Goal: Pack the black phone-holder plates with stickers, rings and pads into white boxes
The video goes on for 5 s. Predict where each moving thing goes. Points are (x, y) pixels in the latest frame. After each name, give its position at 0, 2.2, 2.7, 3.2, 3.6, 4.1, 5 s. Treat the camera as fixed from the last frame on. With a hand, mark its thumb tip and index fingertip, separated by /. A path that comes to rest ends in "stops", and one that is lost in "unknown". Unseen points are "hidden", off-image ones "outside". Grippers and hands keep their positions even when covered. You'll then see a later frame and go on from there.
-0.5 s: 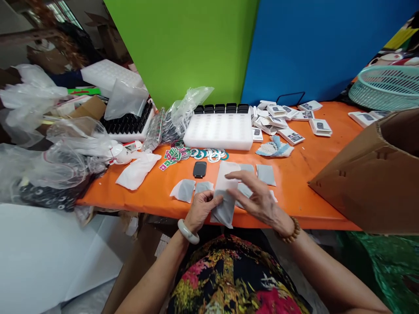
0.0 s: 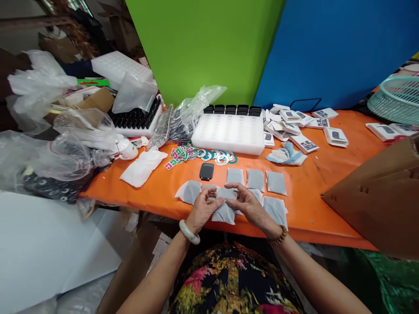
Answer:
black plate in white sleeve: (225, 206) (219, 176) stops
right hand: (226, 199)/(225, 188) (218, 185)/(217, 179) (217, 188)/(215, 185) (218, 191)/(215, 186) stops

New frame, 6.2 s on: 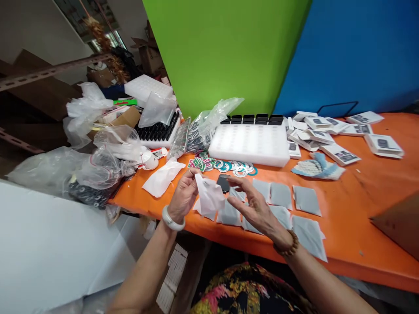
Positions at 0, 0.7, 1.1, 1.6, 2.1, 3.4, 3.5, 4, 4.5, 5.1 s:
black phone-holder plate: (223, 183) (223, 183) (223, 183) (223, 183) (223, 183) (223, 183) (223, 183) (222, 183) (236, 207) (268, 232)
white translucent sleeve: (209, 195) (259, 221) (252, 224) (265, 244) (254, 258) (222, 251) (221, 242) (218, 239) (230, 236) (253, 261)
left hand: (203, 177)/(199, 176) (254, 211)/(255, 212) (240, 195)/(237, 197) (271, 268)/(269, 243) (246, 238)/(244, 240) (226, 236)/(228, 242) (225, 235)/(228, 241) (220, 233)/(223, 240) (231, 230)/(234, 233) (259, 246)/(259, 249)
right hand: (228, 197)/(226, 181) (270, 211)/(269, 214) (270, 249)/(257, 242) (265, 226)/(267, 244) (267, 245)/(256, 226) (228, 211)/(229, 207) (228, 192)/(228, 187) (225, 186)/(225, 176) (239, 203)/(246, 198) (268, 231)/(268, 223)

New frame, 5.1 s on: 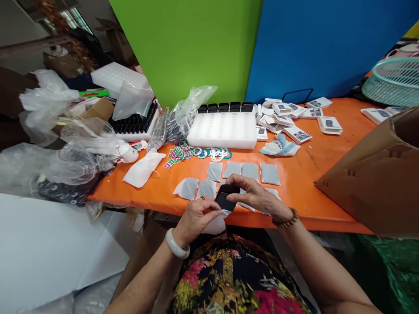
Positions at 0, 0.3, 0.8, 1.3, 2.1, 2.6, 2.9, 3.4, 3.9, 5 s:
black phone-holder plate: (227, 197) (230, 202) (223, 200) (219, 189) (226, 192) (231, 194) (232, 197) (235, 198) (231, 225) (232, 232)
white translucent sleeve: (217, 222) (220, 230) (215, 231) (218, 220) (229, 226) (239, 228) (240, 229) (232, 228) (232, 239) (233, 244)
left hand: (222, 210)/(223, 214) (220, 210)/(219, 213) (216, 207)/(214, 210) (214, 200)/(211, 202) (222, 204)/(218, 207) (225, 205)/(222, 209) (228, 207)/(226, 212) (228, 206)/(228, 209) (226, 204)/(226, 208) (223, 231)/(224, 236)
right hand: (226, 197)/(227, 191) (230, 199)/(228, 191) (228, 198)/(227, 186) (234, 204)/(232, 206) (243, 206)/(243, 213) (248, 198)/(245, 190) (238, 203)/(233, 185) (239, 204)/(233, 187) (230, 218)/(226, 207) (233, 227)/(234, 223)

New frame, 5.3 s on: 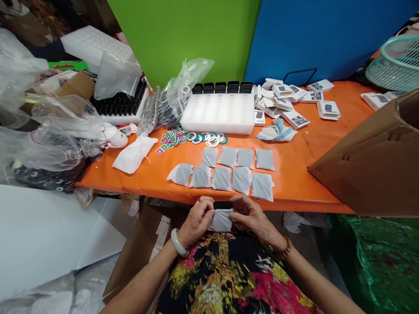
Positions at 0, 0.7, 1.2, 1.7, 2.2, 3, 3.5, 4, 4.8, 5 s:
black phone-holder plate: (223, 212) (225, 198) (240, 196) (226, 198) (210, 190) (190, 156) stops
white translucent sleeve: (221, 221) (225, 194) (240, 187) (226, 189) (210, 190) (190, 156) stops
left hand: (213, 209)/(213, 214) (218, 185)/(217, 188) (234, 200)/(233, 179) (227, 194)/(226, 190) (206, 182)/(204, 178) (182, 175)/(181, 166) (183, 174)/(182, 166) (164, 151)/(161, 147) (162, 153)/(158, 154) (158, 148)/(157, 153)
right hand: (230, 214)/(230, 202) (239, 186)/(239, 191) (246, 171)/(247, 166) (230, 186)/(223, 168) (207, 187)/(210, 171) (190, 157)/(189, 147) (193, 156)/(190, 147) (176, 139)/(175, 135) (168, 142)/(165, 140) (165, 142)/(164, 139)

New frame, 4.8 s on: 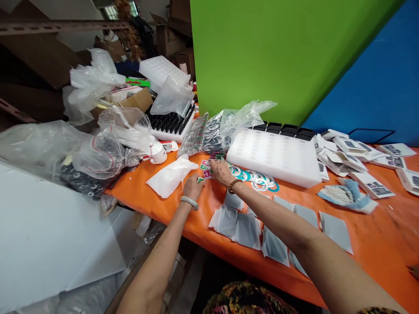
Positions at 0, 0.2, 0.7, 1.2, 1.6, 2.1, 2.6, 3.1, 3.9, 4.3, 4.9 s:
bunch of pink-green stickers: (202, 178) (199, 185) (237, 195) (301, 231) (316, 240) (322, 242) (308, 237) (295, 231) (284, 228) (280, 228) (270, 227)
pink-green sticker: hidden hidden hidden hidden hidden hidden (307, 236) (298, 230) (305, 218) stops
pink-green sticker: hidden hidden hidden hidden hidden hidden hidden hidden (296, 227) (294, 229) (290, 210)
left hand: (204, 181)/(201, 183) (205, 178)/(202, 182) (237, 187)/(241, 186) (322, 232)/(303, 223) (334, 233)/(321, 232) (343, 243)/(320, 232) (335, 239)/(311, 229) (320, 232)/(298, 223) (302, 225)/(285, 221) (299, 225)/(283, 221) (286, 223)/(273, 217)
right hand: (214, 171)/(210, 168) (212, 171)/(212, 168) (242, 190)/(246, 191) (315, 226)/(314, 229) (358, 225)/(357, 226) (346, 229)/(343, 230) (333, 235)/(329, 237) (321, 229)/(321, 233) (325, 217)/(326, 218) (302, 222)/(298, 217) (287, 209)/(286, 206)

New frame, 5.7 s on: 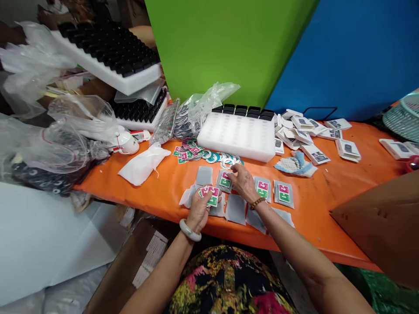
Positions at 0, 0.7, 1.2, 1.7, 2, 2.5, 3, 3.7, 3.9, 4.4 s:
bunch of pink-green stickers: (209, 195) (193, 198) (192, 199) (171, 206) (184, 208) hidden hidden hidden hidden hidden
pink-green sticker: hidden hidden hidden hidden hidden hidden hidden hidden (179, 153) (176, 164)
left hand: (216, 189)/(212, 187) (197, 186)/(196, 188) (198, 189)/(194, 190) (175, 194)/(171, 196) (184, 195)/(186, 196) (194, 197)/(193, 198) (180, 172)/(179, 171) (186, 159)/(181, 155) (182, 159)/(177, 156) (182, 165)/(178, 161)
right hand: (229, 174)/(230, 172) (207, 171)/(211, 173) (196, 188)/(198, 187) (199, 191)/(198, 192) (198, 194)/(199, 193) (219, 201)/(219, 193) (219, 201)/(215, 195) (226, 189)/(224, 184) (214, 163)/(212, 160) (200, 149)/(197, 152)

